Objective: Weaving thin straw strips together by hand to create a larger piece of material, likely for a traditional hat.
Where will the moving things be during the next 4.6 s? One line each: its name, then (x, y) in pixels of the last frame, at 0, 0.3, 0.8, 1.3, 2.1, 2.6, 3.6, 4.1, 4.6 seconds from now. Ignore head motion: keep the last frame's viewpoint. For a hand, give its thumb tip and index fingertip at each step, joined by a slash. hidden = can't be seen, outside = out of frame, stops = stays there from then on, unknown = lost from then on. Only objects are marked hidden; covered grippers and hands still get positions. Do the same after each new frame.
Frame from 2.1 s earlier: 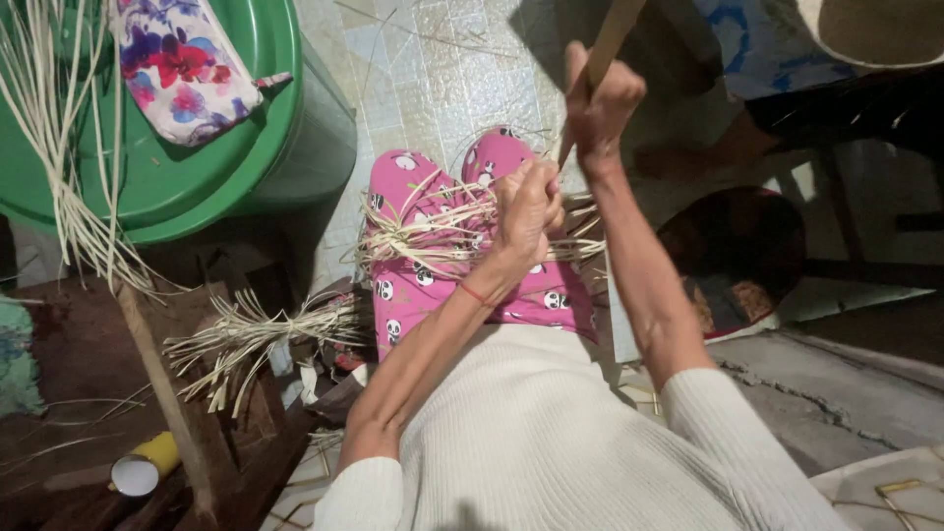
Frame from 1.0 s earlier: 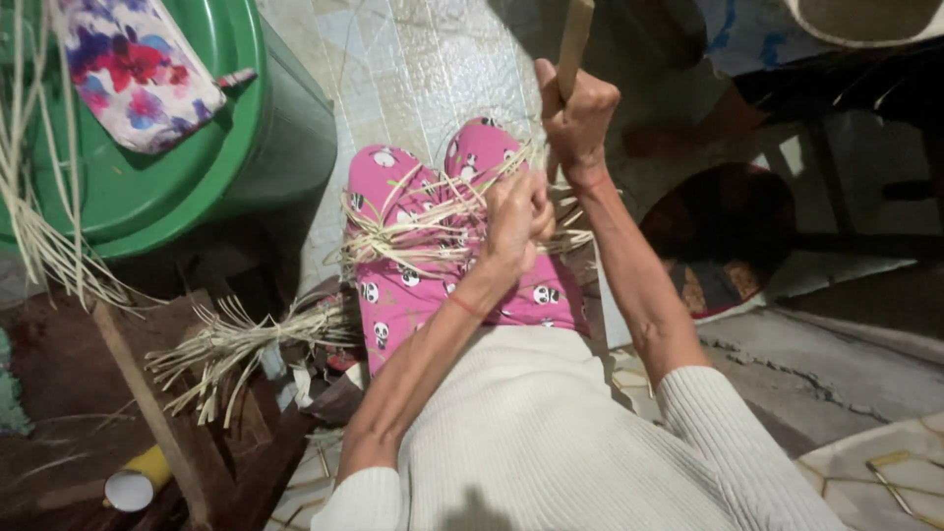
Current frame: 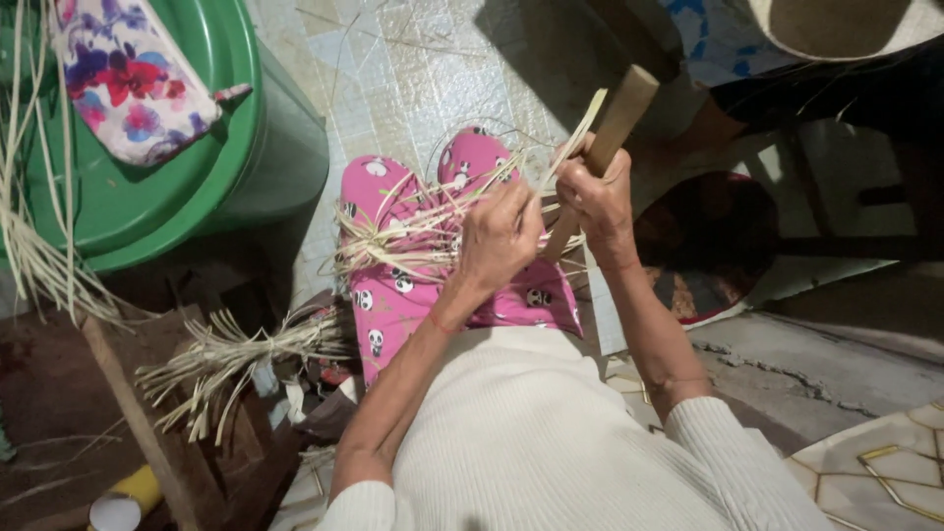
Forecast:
flat wooden stick: (596, 159) (661, 95) (575, 169) (574, 89) (574, 197) (643, 137) (560, 136) (620, 119) (475, 211)
long pale straw strip: (566, 150) (581, 191) (544, 207) (559, 207) (530, 183) (564, 147) (529, 209) (450, 256) (439, 249)
left hand: (534, 199)/(529, 215) (540, 237)/(534, 253) (551, 210)/(548, 213) (547, 215)/(535, 243) (542, 227)/(556, 229) (517, 228)/(522, 212) (518, 257)/(515, 274) (278, 421)/(278, 403) (468, 260)/(456, 234)
right hand: (555, 166)/(558, 164) (632, 84)/(630, 88) (538, 158)/(560, 194) (566, 63)/(563, 91) (533, 144)/(522, 171) (573, 135)/(560, 137) (529, 104)/(555, 144) (606, 95)/(615, 110) (451, 209)/(467, 222)

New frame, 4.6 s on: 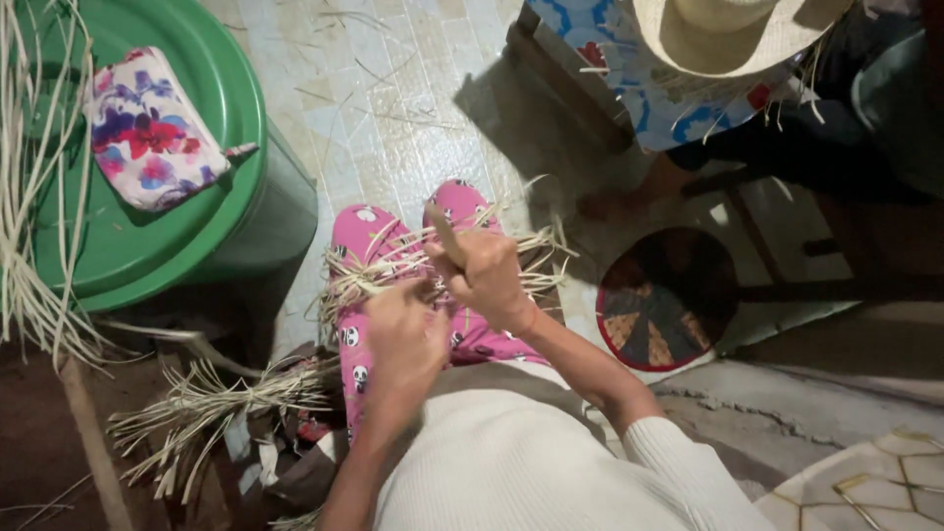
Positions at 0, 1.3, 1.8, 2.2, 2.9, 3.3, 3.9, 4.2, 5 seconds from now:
flat wooden stick: (454, 254) (578, 164) (645, 223) (471, 369) (447, 354) stops
long pale straw strip: (420, 295) (399, 294) (329, 274) (236, 248) (462, 292) (534, 234) (479, 249) (486, 253) (454, 255)
left hand: (447, 305)/(435, 282) (165, 521)/outside unknown
right hand: (431, 258)/(446, 269) (567, 140)/(577, 150) (645, 202)/(651, 208) (424, 407)/(441, 383) (508, 257)/(488, 271) (594, 172)/(576, 186) (624, 140)/(612, 146) (628, 146)/(613, 154) (463, 289)/(461, 277)

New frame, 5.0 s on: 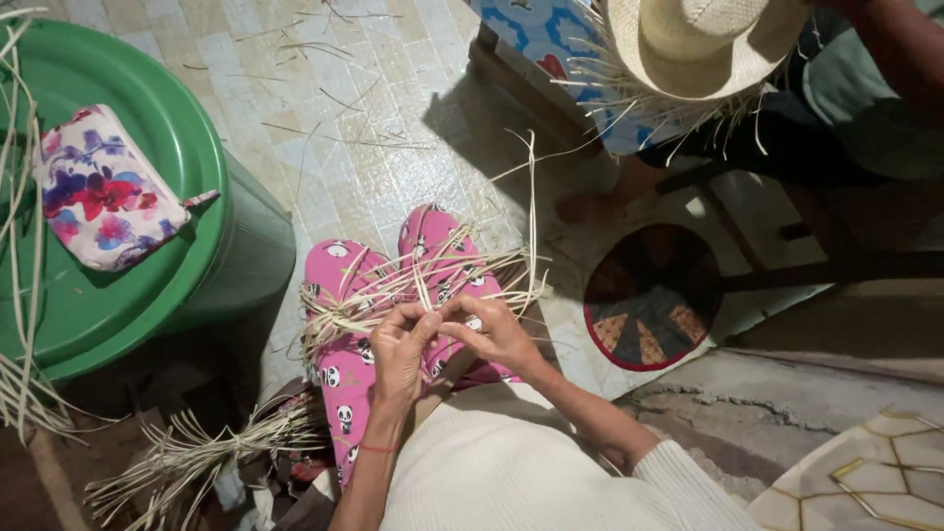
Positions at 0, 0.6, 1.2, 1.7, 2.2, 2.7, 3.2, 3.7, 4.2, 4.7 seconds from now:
long pale straw strip: (428, 295) (434, 294) (438, 301) (458, 275) (183, 405) (184, 411) (210, 475) hidden hidden hidden
partly woven straw piece with loose ends: (361, 310) (361, 310) (361, 310) (361, 310) (355, 320) (356, 334) stops
left hand: (437, 313)/(429, 312) (441, 307)/(438, 310) (442, 309)/(444, 305) (370, 362)/(368, 356) (280, 380)/(276, 375) (335, 346)/(336, 351) (347, 360)/(346, 352) stops
right hand: (440, 332)/(437, 318) (448, 316)/(446, 314) (453, 320)/(446, 317) (435, 331)/(432, 327) (378, 316)/(366, 306) (363, 360)/(369, 359) (364, 336)/(356, 334) (369, 332)/(360, 326) stops

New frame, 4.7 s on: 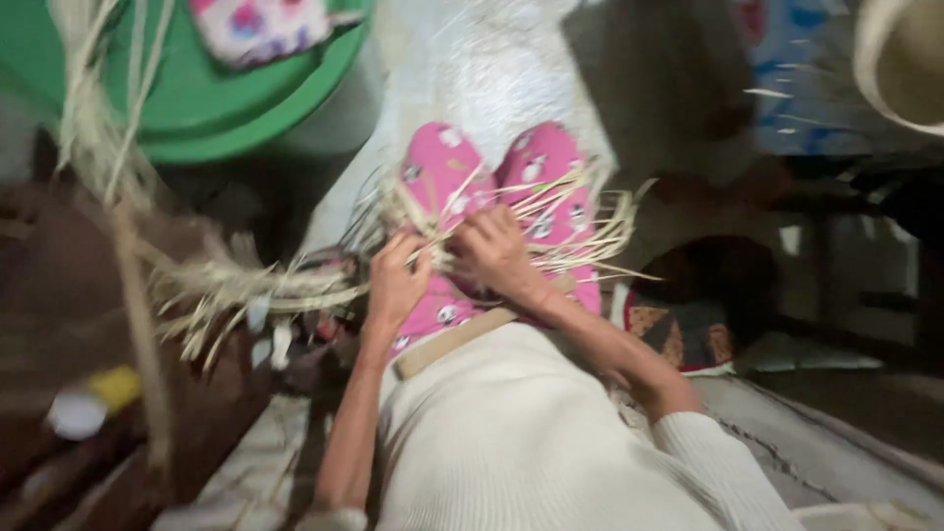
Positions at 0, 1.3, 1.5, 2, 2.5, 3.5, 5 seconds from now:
left hand: (425, 254)/(431, 246) (426, 239)/(431, 237) (425, 238)/(430, 239) (418, 234)/(427, 241) (427, 237)/(430, 240) (433, 249)/(428, 245) (426, 246)/(427, 248)
right hand: (452, 236)/(454, 230) (491, 209)/(492, 196) (497, 203)/(502, 190) (483, 246)/(483, 246) (468, 297)/(475, 300) (447, 254)/(450, 257) (448, 259)/(456, 267)

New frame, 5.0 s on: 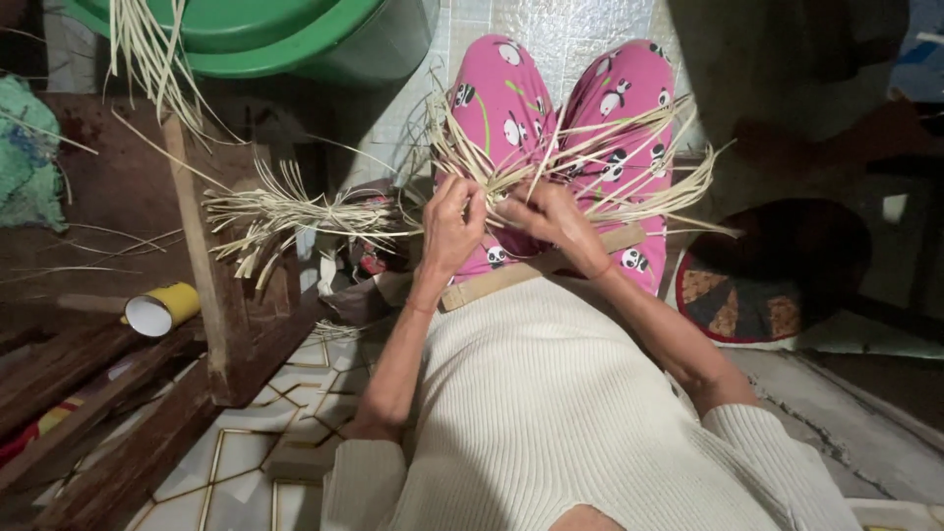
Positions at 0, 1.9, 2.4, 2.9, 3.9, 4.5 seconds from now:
left hand: (481, 192)/(481, 194) (493, 195)/(494, 199) stops
right hand: (505, 207)/(511, 216) outside (500, 209)/(503, 192) (591, 219)/(591, 220) (497, 201)/(499, 188) (502, 233)/(510, 230)

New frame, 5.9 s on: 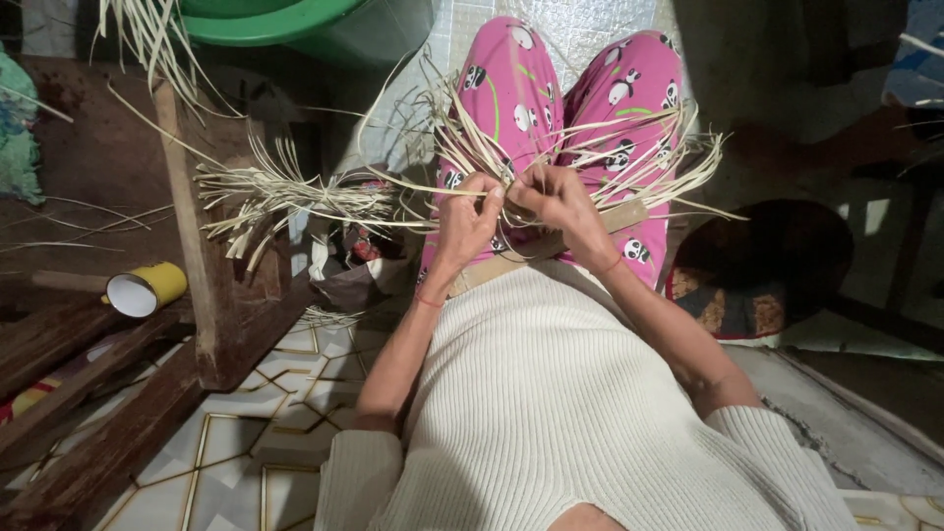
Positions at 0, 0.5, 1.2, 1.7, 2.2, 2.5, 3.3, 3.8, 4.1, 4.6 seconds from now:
left hand: (498, 192)/(502, 197) (500, 192)/(503, 195) (504, 203)/(504, 196) (497, 200)/(502, 198) (493, 195)/(494, 196) (501, 206)/(501, 205) (504, 211)/(505, 206) (491, 203)/(493, 204) (496, 195)/(491, 199) (496, 194)/(496, 201)
right hand: (512, 197)/(514, 203) (530, 206)/(536, 201) (515, 172)/(523, 188) (514, 197)/(515, 200) (788, 60)/(805, 56) (616, 150)/(626, 128) (502, 215)/(508, 205) (884, 89)/(871, 93) (517, 183)/(516, 158) (495, 220)/(492, 214)

